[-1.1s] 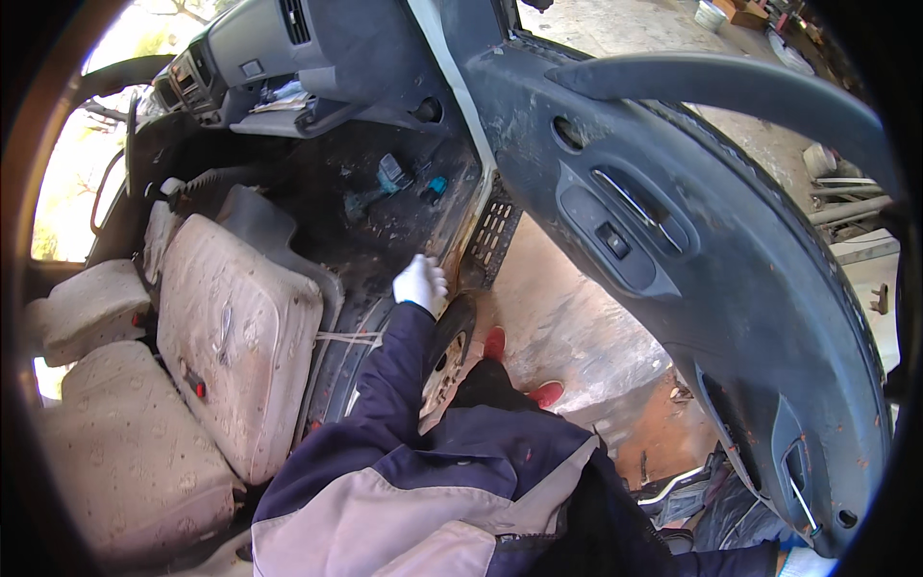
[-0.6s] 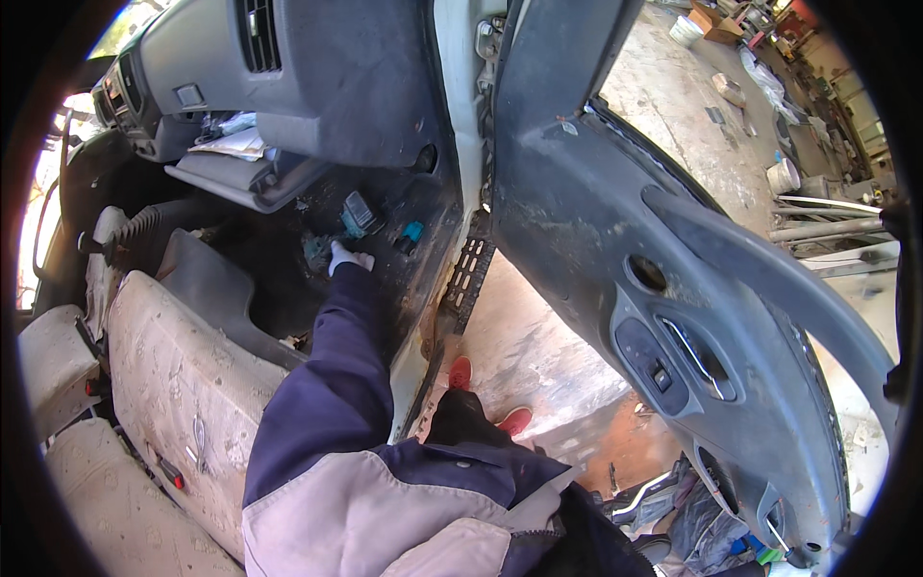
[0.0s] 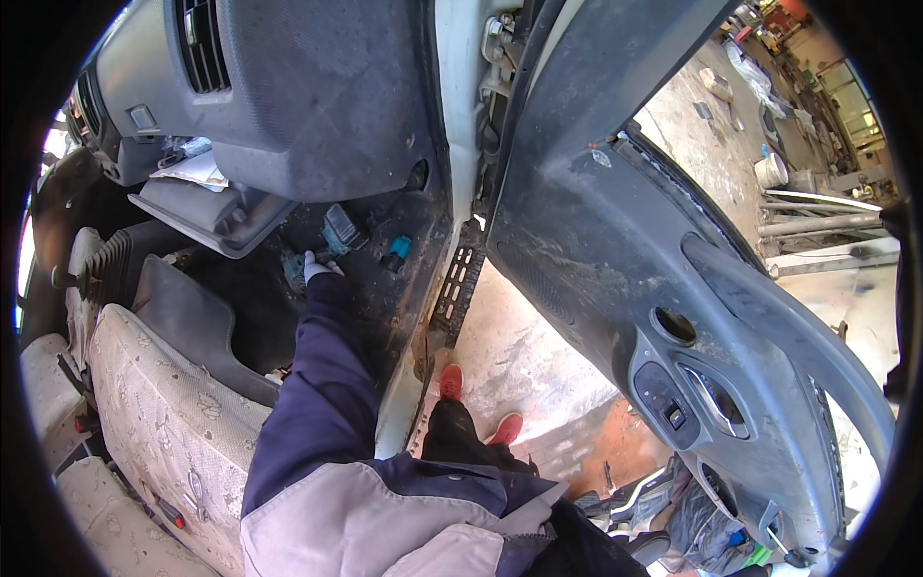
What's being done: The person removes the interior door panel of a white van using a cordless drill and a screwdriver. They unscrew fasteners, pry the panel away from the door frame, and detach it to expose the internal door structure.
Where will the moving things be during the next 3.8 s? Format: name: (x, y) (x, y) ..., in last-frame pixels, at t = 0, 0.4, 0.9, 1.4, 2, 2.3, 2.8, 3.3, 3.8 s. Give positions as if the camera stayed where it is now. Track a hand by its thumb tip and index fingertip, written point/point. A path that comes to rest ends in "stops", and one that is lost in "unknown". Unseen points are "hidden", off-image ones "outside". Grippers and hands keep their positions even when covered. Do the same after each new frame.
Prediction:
teal cordless drill: (301, 267) (282, 284) (323, 398) (536, 536) (733, 533) (749, 531) (753, 522) stops
left hand: (305, 247)/(316, 252) (299, 264)/(301, 266) (349, 385)/(344, 348) (521, 525)/(525, 492) (727, 576)/(778, 501) outside/(784, 512) (748, 563)/(785, 515) (740, 569)/(782, 518) (738, 575)/(784, 518)

